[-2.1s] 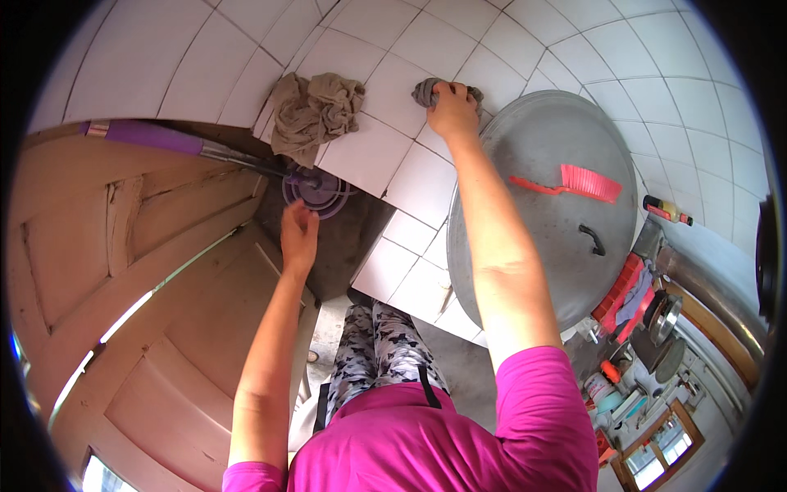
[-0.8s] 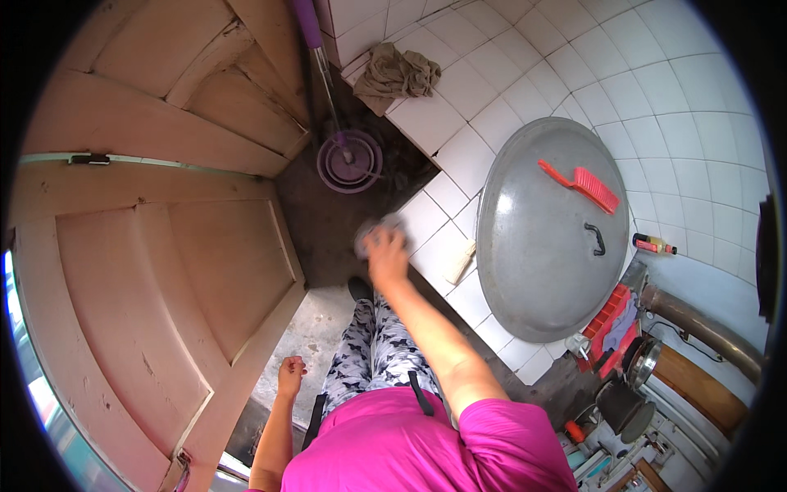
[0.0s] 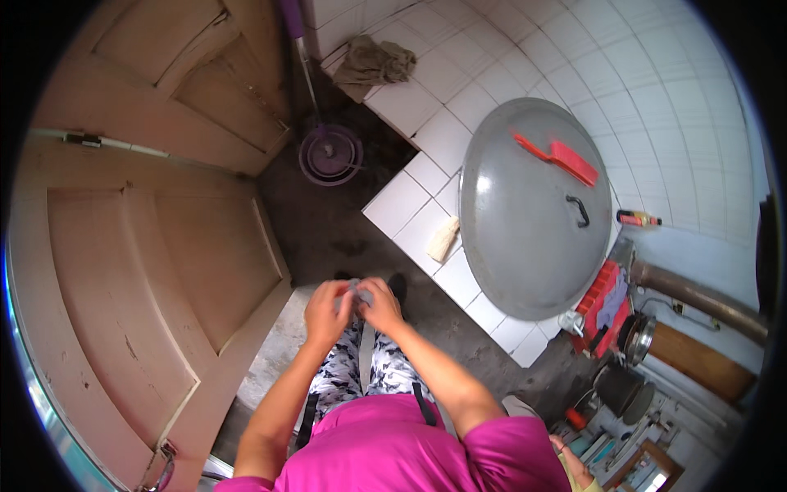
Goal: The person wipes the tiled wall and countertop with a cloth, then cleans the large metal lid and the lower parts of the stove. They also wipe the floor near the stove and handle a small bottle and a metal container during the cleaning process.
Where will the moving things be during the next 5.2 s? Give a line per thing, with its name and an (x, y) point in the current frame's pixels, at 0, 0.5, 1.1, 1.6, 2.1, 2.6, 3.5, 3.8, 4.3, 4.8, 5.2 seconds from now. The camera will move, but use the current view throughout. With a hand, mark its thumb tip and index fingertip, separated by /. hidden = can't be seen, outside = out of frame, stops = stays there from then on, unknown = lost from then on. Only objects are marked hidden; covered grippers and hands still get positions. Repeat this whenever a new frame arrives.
grey cleaning cloth: (357, 296) (459, 251) (443, 106) (432, 277) (402, 181) (417, 181) (478, 325) (421, 267) (502, 343) (500, 344) (501, 325)
small straw pot brush: (443, 239) (444, 228) (304, 336) (328, 322) (322, 283) (340, 262) (408, 218) stops
left hand: (349, 296)/(345, 286) (435, 256)/(429, 242) (308, 353)/(304, 343) (326, 338)/(328, 332) (321, 299)/(320, 292) (337, 280)/(334, 272) (387, 229)/(377, 202) (378, 236)/(365, 203) (352, 267)/(339, 240) (318, 399)/(312, 389) (334, 417)/(328, 409)
right hand: (366, 303)/(362, 288) (461, 274)/(475, 248) (438, 124)/(439, 109) (435, 299)/(427, 291) (392, 207)/(387, 197) (420, 199)/(412, 184) (471, 338)/(470, 327) (415, 289)/(410, 281) (494, 354)/(495, 351) (497, 354)/(500, 346) (492, 335)/(491, 332)

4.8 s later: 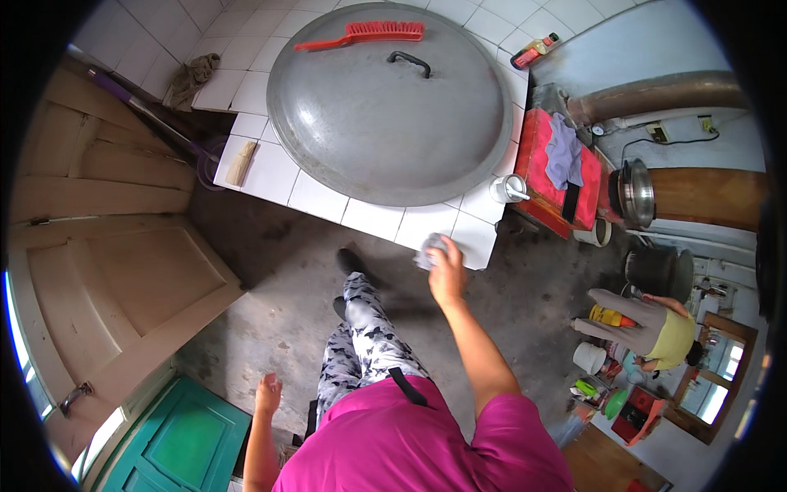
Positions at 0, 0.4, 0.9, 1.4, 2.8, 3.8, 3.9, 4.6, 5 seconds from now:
grey cleaning cloth: (430, 252) (427, 232) (491, 254) (417, 232) (505, 281) (466, 135) (462, 135) (459, 125) (459, 55)
small metal cup with spoon: (509, 189) (509, 189) (509, 189) (504, 190) (443, 230) stops
left hand: (280, 381)/(273, 374) (302, 397)/(296, 391) (467, 243)/(469, 200) (500, 207)/(499, 167) (408, 279)/(387, 251) (439, 153)/(435, 126) (436, 154)/(432, 126) (404, 183)/(368, 125) (406, 186)/(366, 128)
right hand: (436, 266)/(431, 254) (421, 248)/(417, 244) (492, 272)/(491, 261) (426, 256)/(419, 240) (530, 265)/(520, 273) (488, 142)/(496, 121) (476, 145)/(485, 122) (462, 144)/(463, 113) (463, 63)/(466, 44)

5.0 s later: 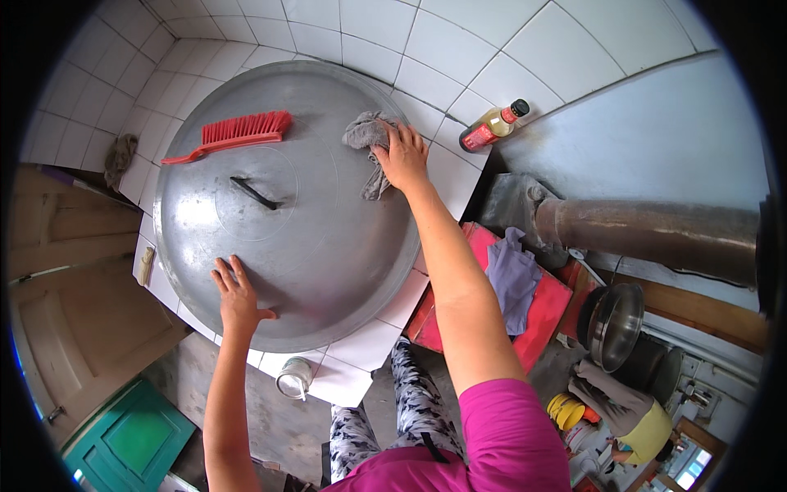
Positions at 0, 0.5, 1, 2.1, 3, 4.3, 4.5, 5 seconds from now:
grey cleaning cloth: (369, 140) (364, 261) (435, 223) hidden hidden hidden hidden hidden
left hand: (274, 320)/(230, 259) (266, 324)/(223, 262) (296, 293)/(241, 245) (310, 290)/(249, 248) (307, 285)/(248, 242) (298, 283)/(240, 240) (306, 283)/(250, 238) (308, 286)/(249, 242)
right hand: (374, 151)/(381, 122) (364, 284)/(363, 253) (442, 226)/(441, 201) unknown

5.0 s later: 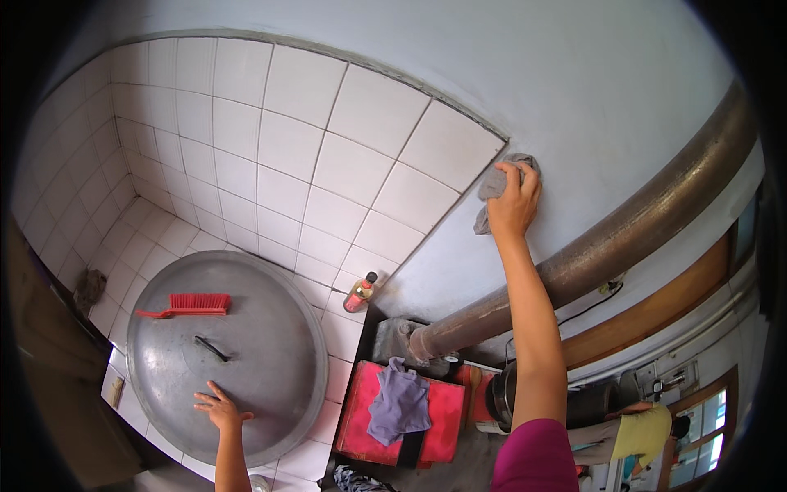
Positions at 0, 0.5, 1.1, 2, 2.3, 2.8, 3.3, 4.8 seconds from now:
grey cleaning cloth: (503, 184) (470, 176) (264, 62) (458, 225) (405, 322) (396, 388) (399, 376) (364, 311)
bottle with red label and black cap: (360, 293) (360, 293) (360, 293) (360, 293) (360, 293) (361, 283) (361, 300) outside
left hand: (253, 420)/(205, 384) (258, 420)/(210, 385) (258, 419)/(209, 390) (247, 421)/(205, 381) (231, 404)/(202, 386) (368, 286)/(351, 270) (365, 301)/(358, 294) outside
right hand: (499, 187)/(496, 162) (476, 176)/(467, 153) (264, 63)/(248, 55) (467, 229)/(471, 199) (423, 317)/(422, 302) (405, 382)/(398, 373) (408, 370)/(400, 360) (373, 315)/(367, 301)

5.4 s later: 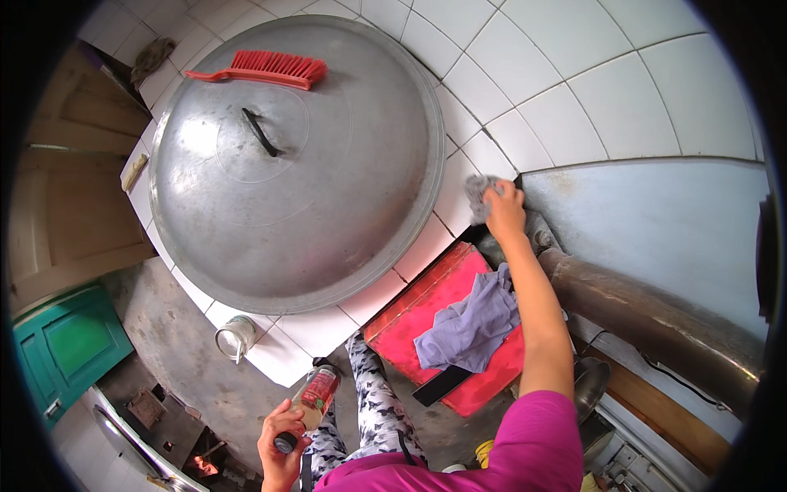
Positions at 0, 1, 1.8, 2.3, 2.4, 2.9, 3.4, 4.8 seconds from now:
grey cleaning cloth: (482, 197) (418, 256) (291, 379) (302, 338) (300, 338) (290, 348) (288, 354) (350, 303)
bottle with red label and black cap: (309, 403) (291, 416) (238, 446) (368, 301) (440, 236) (518, 151) (523, 145) (518, 157)
left hand: (316, 439)/(299, 429) (296, 450)/(284, 441) (239, 489)/(220, 472) (371, 325)/(364, 301) (451, 248)/(445, 226) (539, 149)/(526, 135) (546, 149)/(526, 117) (268, 355)/(222, 317)
right hand: (494, 213)/(488, 199) (409, 260)/(406, 257) (282, 399)/(268, 390) (302, 356)/(298, 353) (301, 355)/(299, 352) (291, 351)/(288, 347) (289, 351)/(287, 348) (344, 316)/(352, 296)

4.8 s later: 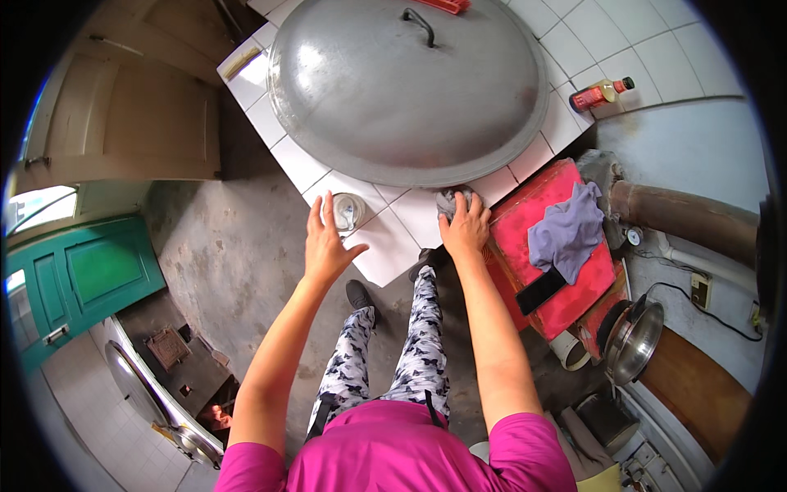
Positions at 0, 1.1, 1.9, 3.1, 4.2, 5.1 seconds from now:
grey cleaning cloth: (454, 202) hidden hidden (244, 237) (250, 111) (233, 84)
small metal cup with spoon: (347, 213) (374, 223) (413, 222) hidden hidden hidden
left hand: (362, 247)/(326, 191) (381, 246)/(360, 192) (414, 253)/(389, 194) (238, 229)/(242, 223) (256, 114)/(249, 105) (243, 91)/(233, 87)
right hand: (446, 215)/(457, 194) (344, 299)/(332, 289) (327, 329)/(329, 305) (274, 159)/(278, 159) (285, 138)/(287, 138) (279, 135)/(283, 135)

